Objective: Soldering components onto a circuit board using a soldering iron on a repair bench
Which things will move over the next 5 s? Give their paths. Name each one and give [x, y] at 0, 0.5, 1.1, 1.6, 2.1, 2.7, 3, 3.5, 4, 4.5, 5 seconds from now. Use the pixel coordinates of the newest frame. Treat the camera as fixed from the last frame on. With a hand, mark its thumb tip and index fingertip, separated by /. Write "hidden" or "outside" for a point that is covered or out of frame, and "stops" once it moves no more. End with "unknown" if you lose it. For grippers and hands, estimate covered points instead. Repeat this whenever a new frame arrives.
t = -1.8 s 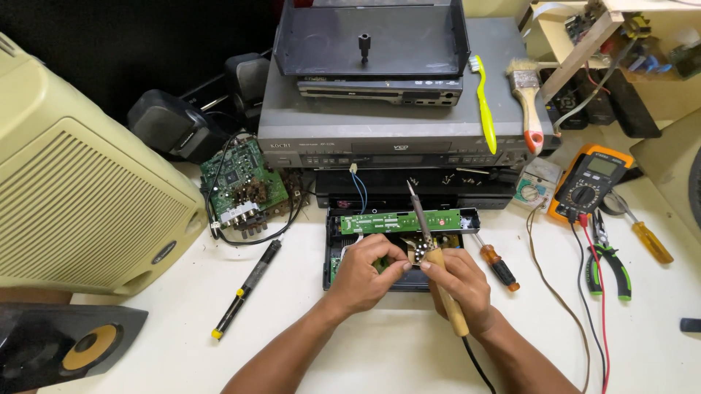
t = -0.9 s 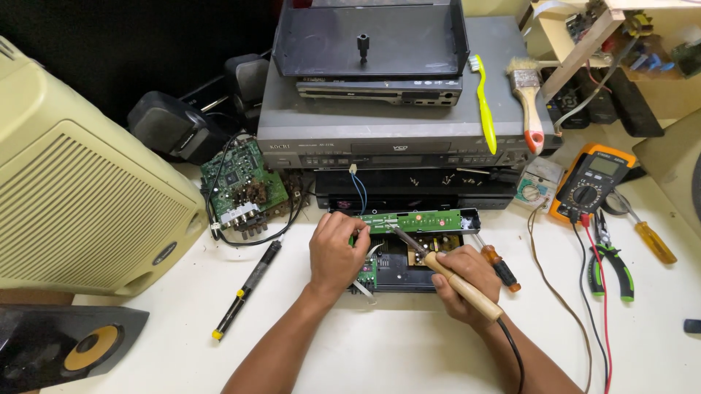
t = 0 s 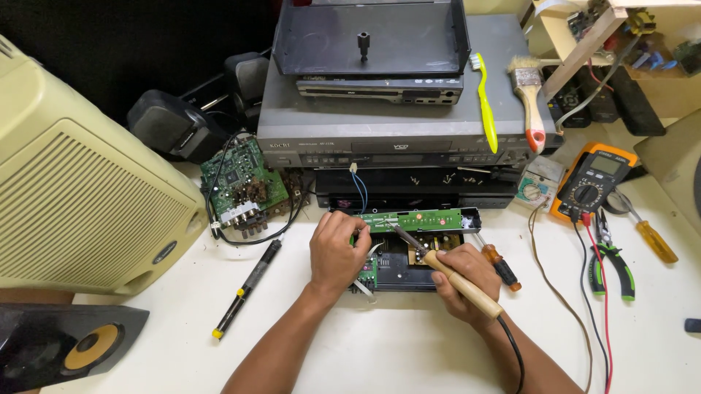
thin solder wire: [376, 224] [376, 224] [377, 225] [380, 224] [395, 241] [416, 266] [418, 266] [387, 235] [379, 226] stops
left hand: [363, 226]/[364, 229] [363, 227]/[364, 230] [365, 226]/[365, 228] [369, 224]/[370, 227] [379, 229]/[378, 232] [415, 266]/[412, 266] [414, 265]/[409, 268] [378, 233]/[377, 239] [366, 225]/[366, 229] stops
right hand: [436, 272]/[439, 256] [436, 272]/[438, 256] [436, 272]/[438, 256] [436, 272]/[439, 255] [436, 278]/[439, 263] [421, 276]/[421, 267] [428, 271]/[425, 265] [433, 270]/[438, 257] stops

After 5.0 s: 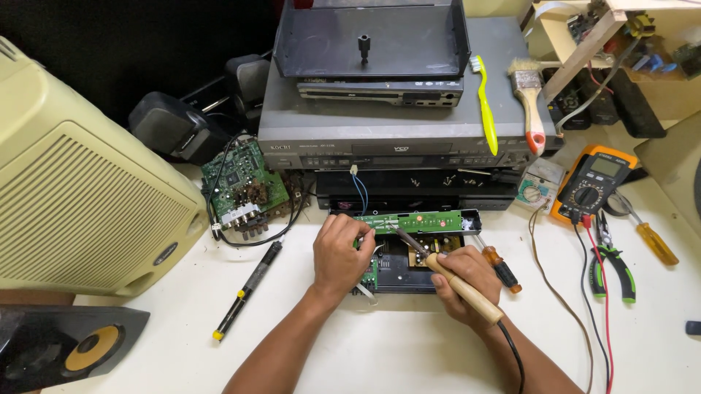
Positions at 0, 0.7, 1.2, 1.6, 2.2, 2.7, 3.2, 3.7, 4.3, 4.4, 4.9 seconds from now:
wooden-handled soldering iron: [444, 271] [443, 272] [444, 272] [443, 272] [444, 272] [443, 272] [443, 272] [445, 273] [427, 272] [427, 270] [438, 265]
thin solder wire: [381, 228] [381, 228] [382, 228] [381, 228] [382, 228] [381, 228] [384, 226] [385, 227] [413, 273] [413, 273] [414, 266]
left hand: [368, 229]/[368, 234] [369, 229]/[367, 236] [369, 229]/[367, 235] [369, 229]/[367, 233] [369, 230]/[368, 234] [370, 229]/[369, 233] [377, 227]/[373, 230] [378, 227]/[375, 231] [414, 272]/[407, 273] [414, 272]/[408, 272] [406, 263]/[401, 267]
right hand: [435, 275]/[439, 258] [436, 275]/[440, 258] [436, 275]/[440, 258] [435, 275]/[439, 257] [435, 276]/[439, 258] [435, 275]/[439, 258] [435, 275]/[438, 258] [438, 276]/[442, 258] [421, 283]/[417, 271] [423, 282]/[418, 270] [432, 274]/[428, 267]

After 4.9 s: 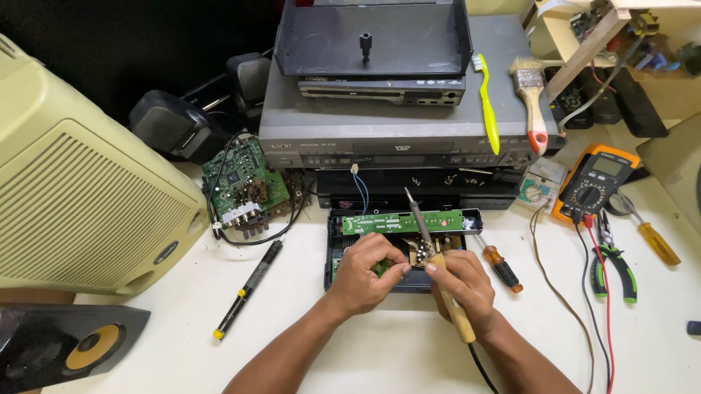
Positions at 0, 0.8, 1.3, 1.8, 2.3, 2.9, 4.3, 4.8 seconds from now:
thin solder wire: [415, 266] [385, 229] [384, 228] [385, 228] [384, 228] [385, 227] [420, 273] [420, 271]
left hand: [408, 263]/[402, 266] [374, 228]/[371, 233] [375, 227]/[372, 231] [374, 228]/[372, 232] [374, 227]/[372, 231] [377, 227]/[374, 230] [419, 272]/[416, 272] [416, 270]/[410, 273]

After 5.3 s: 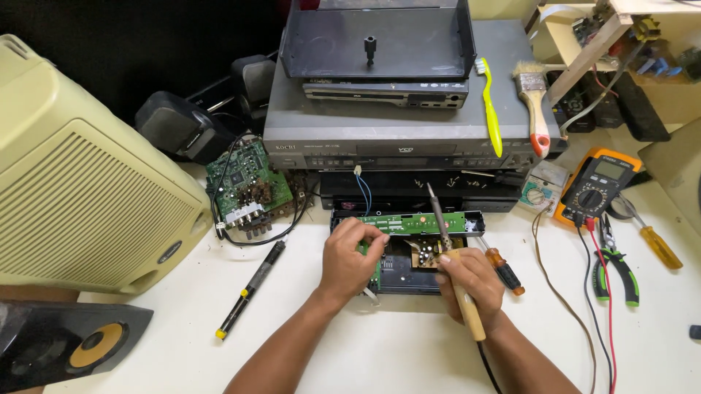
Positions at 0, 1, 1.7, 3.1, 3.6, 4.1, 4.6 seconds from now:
wooden-handled soldering iron: [452, 260] [447, 274] stops

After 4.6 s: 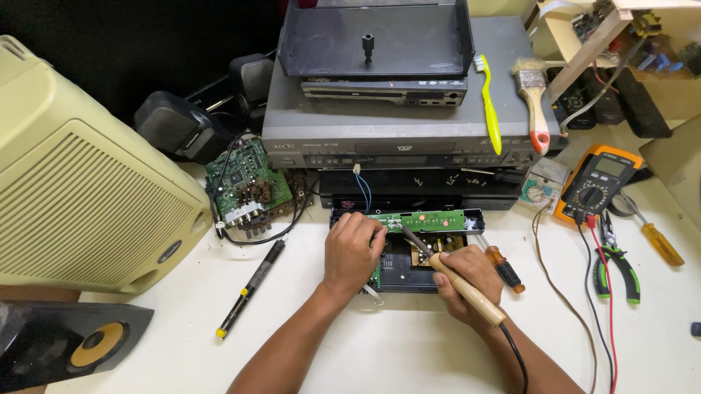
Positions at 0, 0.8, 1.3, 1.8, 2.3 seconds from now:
wooden-handled soldering iron: [446, 273] [438, 262] [437, 262] [433, 265] [441, 267]
thin solder wire: [390, 228] [417, 264] [418, 266] [415, 269] [399, 242]
left hand: [384, 228]/[379, 230] [412, 260]/[407, 261] [416, 268]/[413, 263] [414, 266]/[411, 267] [389, 241]/[386, 245]
right hand: [437, 274]/[442, 258] [426, 273]/[425, 262] [428, 272]/[423, 264] [423, 271]/[417, 266] [428, 280]/[430, 259]

